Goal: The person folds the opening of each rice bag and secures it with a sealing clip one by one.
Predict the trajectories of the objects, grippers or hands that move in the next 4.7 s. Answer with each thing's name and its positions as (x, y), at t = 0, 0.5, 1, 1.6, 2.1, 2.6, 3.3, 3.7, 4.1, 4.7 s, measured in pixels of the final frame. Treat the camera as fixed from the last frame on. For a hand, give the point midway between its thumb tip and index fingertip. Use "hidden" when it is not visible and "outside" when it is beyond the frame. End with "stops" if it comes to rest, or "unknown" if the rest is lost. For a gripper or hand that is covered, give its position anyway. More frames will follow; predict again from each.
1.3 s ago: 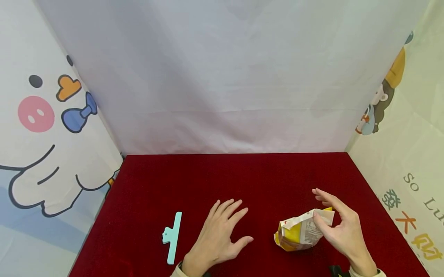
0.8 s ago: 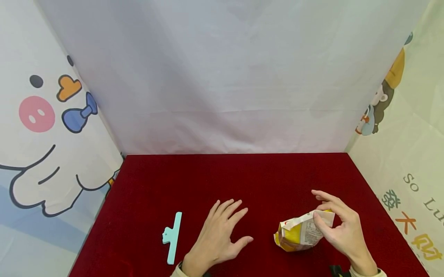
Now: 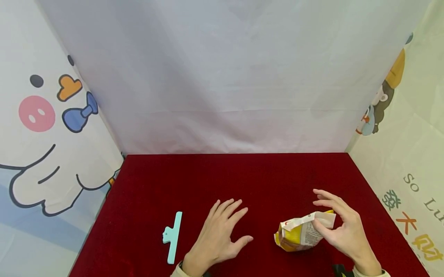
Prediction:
left hand: (245, 217) (249, 219) (251, 221) (255, 219) (259, 220) (268, 222) (271, 222) (272, 221) (271, 218) (277, 219)

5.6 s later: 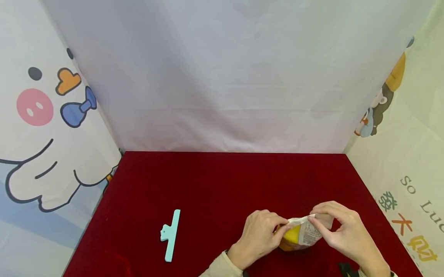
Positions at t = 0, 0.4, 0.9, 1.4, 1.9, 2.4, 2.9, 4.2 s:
left hand: (283, 220) (283, 219) (291, 216) (292, 216) (298, 214) (298, 213) (295, 215) (287, 218)

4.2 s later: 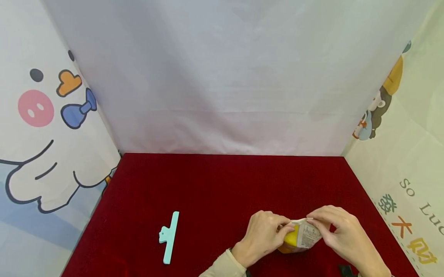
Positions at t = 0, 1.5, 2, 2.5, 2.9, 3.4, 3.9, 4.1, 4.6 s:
left hand: (286, 220) (293, 218) (286, 221) (283, 221) (282, 223) (277, 224) (268, 222) (264, 222) (255, 219)

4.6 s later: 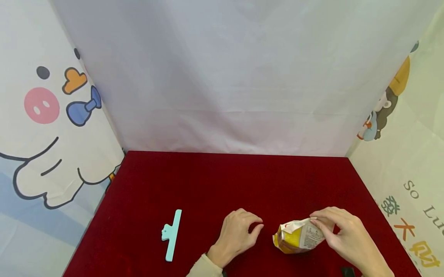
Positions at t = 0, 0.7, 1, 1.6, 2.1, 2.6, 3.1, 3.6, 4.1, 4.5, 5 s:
left hand: (257, 218) (254, 215) (253, 215) (249, 215) (245, 215) (243, 215) (240, 214) (236, 214) (231, 211) (229, 211) (223, 210)

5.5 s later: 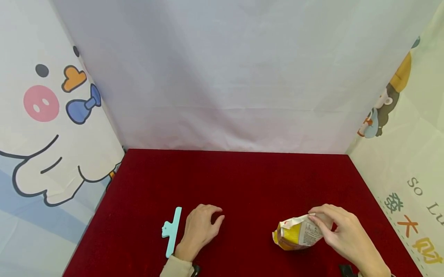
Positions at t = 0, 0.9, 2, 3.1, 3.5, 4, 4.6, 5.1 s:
light blue sealing clip: (172, 231) (172, 231) (172, 231) (172, 231) (172, 231) (163, 231) (161, 229) (161, 226)
left hand: (220, 209) (212, 208) (193, 202) (173, 204) (168, 209) (167, 218) (170, 220) (173, 218)

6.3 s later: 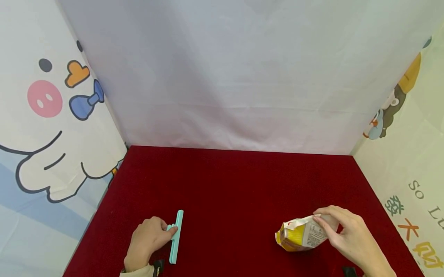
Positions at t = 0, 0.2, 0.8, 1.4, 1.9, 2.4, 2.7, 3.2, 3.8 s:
light blue sealing clip: (176, 235) (175, 234) (175, 231) (176, 229) (180, 225) (182, 213) (183, 211) (184, 204) (185, 198)
left hand: (169, 227) (173, 226) (175, 222) (176, 219) (179, 217) (180, 209) (182, 207) (182, 203) (182, 200)

